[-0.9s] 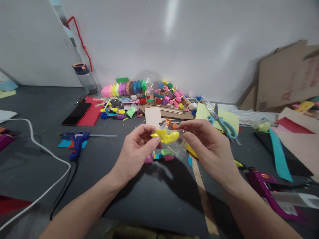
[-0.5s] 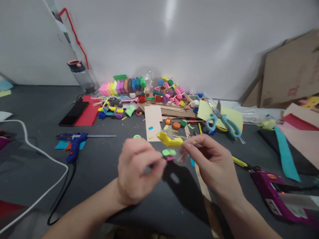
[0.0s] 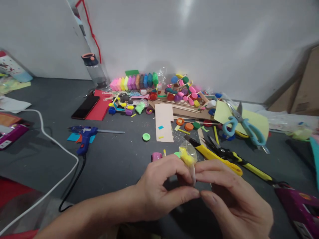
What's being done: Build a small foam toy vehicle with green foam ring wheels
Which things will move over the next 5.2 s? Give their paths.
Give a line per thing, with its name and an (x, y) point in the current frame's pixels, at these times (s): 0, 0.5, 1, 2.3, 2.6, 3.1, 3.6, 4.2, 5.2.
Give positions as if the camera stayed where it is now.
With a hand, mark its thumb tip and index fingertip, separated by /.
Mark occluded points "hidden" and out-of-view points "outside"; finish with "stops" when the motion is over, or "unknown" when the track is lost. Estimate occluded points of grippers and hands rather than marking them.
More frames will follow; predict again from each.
clear plastic bag of yellow clay: (188, 159) (190, 162) (189, 163) (191, 166) (191, 166) (191, 166) (191, 166) (191, 167) (187, 167)
left hand: (199, 193)/(192, 188) (194, 180)/(191, 185) (197, 185)/(186, 182) (197, 174)/(190, 185) (201, 182)/(191, 186) (198, 179)/(193, 188) (201, 185)/(194, 186) (199, 183)/(195, 189) (183, 183)/(182, 187)
right hand: (198, 188)/(194, 180) (187, 189)/(197, 184) (194, 180)/(194, 189) (194, 186)/(195, 193) (194, 186)/(196, 193) (193, 186)/(195, 193) (192, 186)/(196, 191) (194, 188)/(197, 193) (194, 181)/(197, 189)

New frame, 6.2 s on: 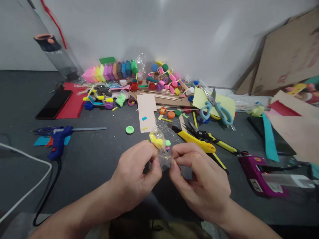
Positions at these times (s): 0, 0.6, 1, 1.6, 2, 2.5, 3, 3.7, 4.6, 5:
clear plastic bag of yellow clay: (159, 145) (165, 157) (173, 154) (169, 157) (171, 159) (175, 157) (174, 159) (183, 139) (171, 155) (171, 160)
small piece of yellow clay: hidden hidden hidden hidden hidden hidden hidden (131, 138) (144, 154) (146, 159)
left hand: (154, 156)/(158, 167) (148, 157)/(158, 164) (156, 151)/(164, 153) (162, 157)/(163, 159) (169, 160)/(168, 149) (163, 156)/(167, 153) (162, 156)/(167, 154) (126, 127)/(129, 123) (164, 150)/(160, 154) (166, 163)/(160, 165)
right hand: (171, 159)/(172, 169) (171, 148)/(168, 141) (184, 145)/(182, 148) (174, 146)/(176, 150) (171, 151)/(171, 157) (165, 161)/(164, 149) (165, 154)/(167, 159) (183, 135)/(182, 135) (172, 149)/(167, 151) (171, 149)/(166, 156)

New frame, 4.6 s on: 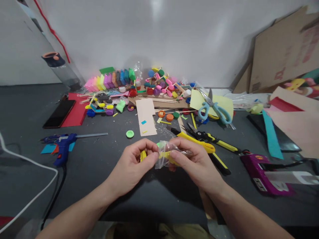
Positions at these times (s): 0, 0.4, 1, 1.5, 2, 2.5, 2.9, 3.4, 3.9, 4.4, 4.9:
clear plastic bag of yellow clay: (167, 156) (169, 160) (168, 161) (170, 154) (175, 142) (153, 139) (160, 145) (161, 140) (161, 145) (161, 145) (145, 127)
small piece of yellow clay: (143, 156) (145, 161) (142, 159) (132, 156) (133, 155) (121, 142) (126, 145) (128, 148) (128, 147) (127, 146) (111, 132)
left hand: (161, 151)/(158, 155) (164, 164)/(158, 166) (161, 158)/(159, 166) (139, 138)/(144, 145) (146, 136)/(145, 139) (142, 132)/(139, 139) (145, 137)/(143, 145) (147, 141)/(142, 150) (147, 140)/(142, 150) (146, 139)/(144, 147) (126, 122)/(124, 130)
right hand: (167, 150)/(164, 152) (167, 150)/(164, 157) (163, 149)/(165, 152) (168, 145)/(169, 149) (170, 133)/(171, 135) (141, 132)/(147, 137) (141, 130)/(149, 139) (146, 122)/(153, 131) (141, 134)/(149, 139) (138, 139)/(150, 140) (141, 99)/(150, 112)

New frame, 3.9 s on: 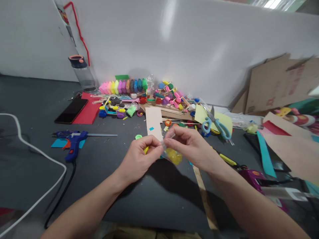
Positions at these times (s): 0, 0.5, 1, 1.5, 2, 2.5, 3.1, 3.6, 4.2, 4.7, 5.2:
clear plastic bag of yellow clay: (172, 151) (172, 151) (157, 133) (132, 129) stops
small piece of yellow clay: (146, 150) (145, 149) (130, 134) (114, 123) hidden hidden hidden hidden (182, 155) (188, 151) (190, 152)
left hand: (165, 145)/(159, 154) (164, 145)/(160, 151) (145, 127)/(142, 134) (122, 118)/(125, 115) (155, 123)/(166, 114) (153, 123)/(164, 103) (172, 126)/(179, 115) (159, 130)/(185, 120) (179, 142)/(190, 136) (197, 154)/(191, 147) (195, 154)/(192, 151)
right hand: (162, 139)/(166, 144) (161, 143)/(167, 146) (162, 109)/(166, 121) (177, 119)/(175, 128) (134, 156)/(135, 118) (144, 216)/(134, 139) (154, 182)/(150, 124) (176, 142)/(179, 104) (197, 133)/(182, 123) (188, 155)/(187, 149) (192, 157)/(194, 154)

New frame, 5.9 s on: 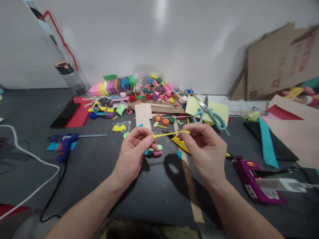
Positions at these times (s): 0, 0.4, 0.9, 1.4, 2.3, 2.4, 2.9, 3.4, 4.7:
small piece of yellow clay: (170, 133) (180, 125) (165, 146) (212, 145) (154, 144) (154, 144) (162, 151) hidden (156, 169)
left hand: (155, 135)/(152, 134) (145, 125)/(148, 131) (164, 143)/(163, 142) (153, 131)/(152, 135) (167, 144)/(168, 139) (167, 145)/(167, 139) (168, 144)/(173, 143) (165, 150)/(161, 139) (140, 146)/(159, 139)
right hand: (181, 132)/(183, 130) (213, 116)/(212, 115) (168, 137)/(162, 141) (204, 135)/(203, 146) (179, 130)/(174, 127) (179, 131)/(174, 127) (182, 131)/(176, 126) (145, 186)/(137, 149) (141, 177)/(138, 149)

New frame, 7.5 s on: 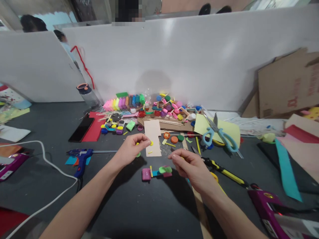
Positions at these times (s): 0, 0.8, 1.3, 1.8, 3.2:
small piece of yellow clay: (182, 158) (165, 145) (164, 140) hidden hidden
left hand: (152, 141)/(150, 146) (134, 143)/(136, 145) (139, 144)/(137, 141) (140, 145)/(136, 140) (137, 142)/(137, 138)
right hand: (171, 153)/(169, 158) (161, 137)/(156, 135) (160, 141)/(156, 135) (158, 139)/(156, 138) (132, 142)/(133, 140)

